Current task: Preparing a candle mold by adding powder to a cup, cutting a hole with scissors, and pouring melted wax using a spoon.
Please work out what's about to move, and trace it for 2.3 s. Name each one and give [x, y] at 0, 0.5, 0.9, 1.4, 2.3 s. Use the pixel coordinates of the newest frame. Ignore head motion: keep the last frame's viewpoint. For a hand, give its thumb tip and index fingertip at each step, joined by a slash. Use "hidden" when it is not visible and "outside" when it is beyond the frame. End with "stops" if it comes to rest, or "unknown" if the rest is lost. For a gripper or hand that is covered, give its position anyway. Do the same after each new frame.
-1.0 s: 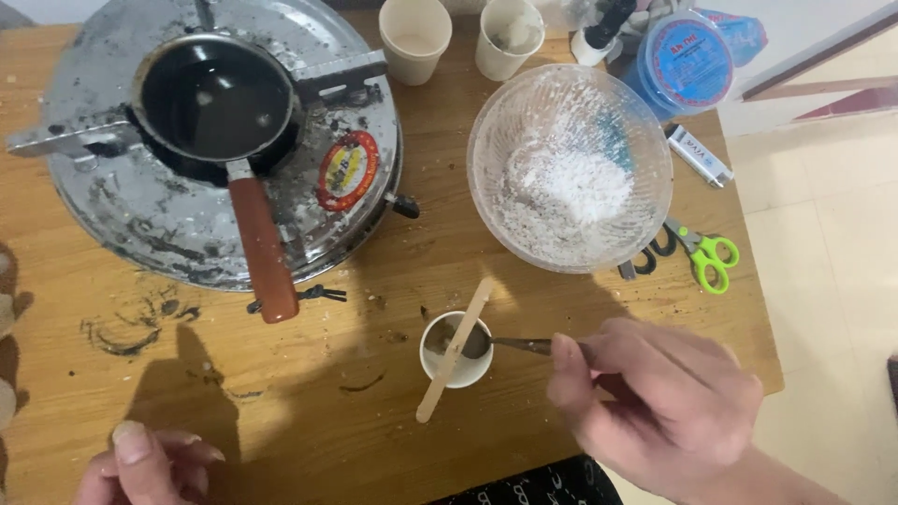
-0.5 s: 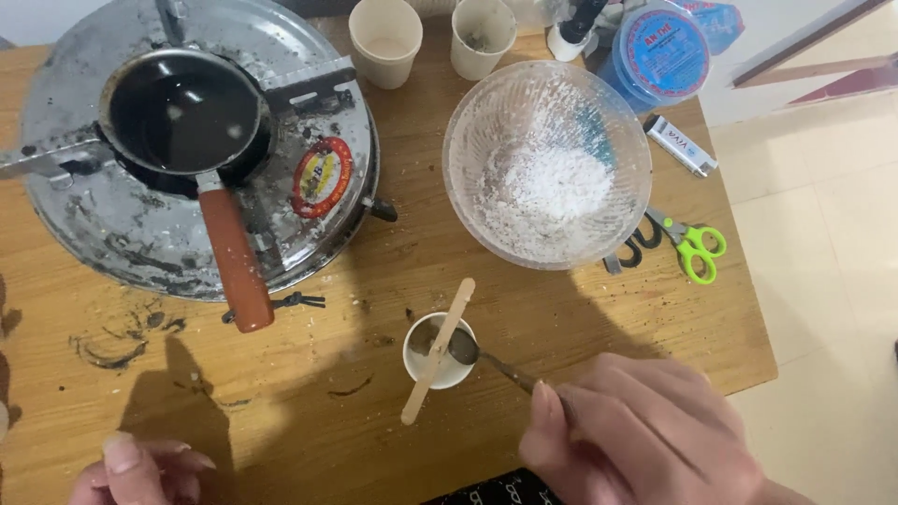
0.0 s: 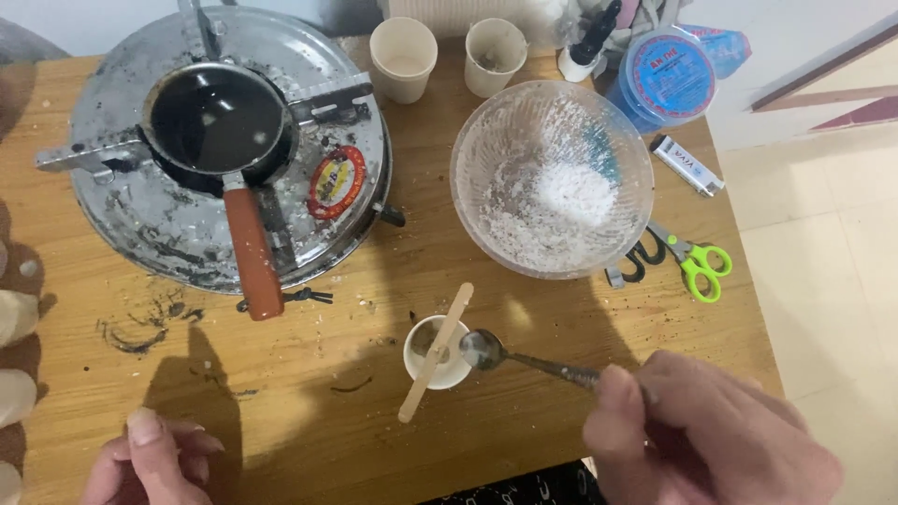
metal spoon: [561, 370] [548, 317] [542, 293] [559, 216] [513, 115]
left hand: [140, 414]/[181, 451] [200, 421]/[233, 444] outside/[272, 428] [351, 444]/[342, 405] [341, 493]/[318, 420]
right hand: [617, 359]/[654, 449] [647, 290]/[621, 348] [641, 256]/[606, 299] [662, 157]/[637, 193] [593, 81]/[601, 58]

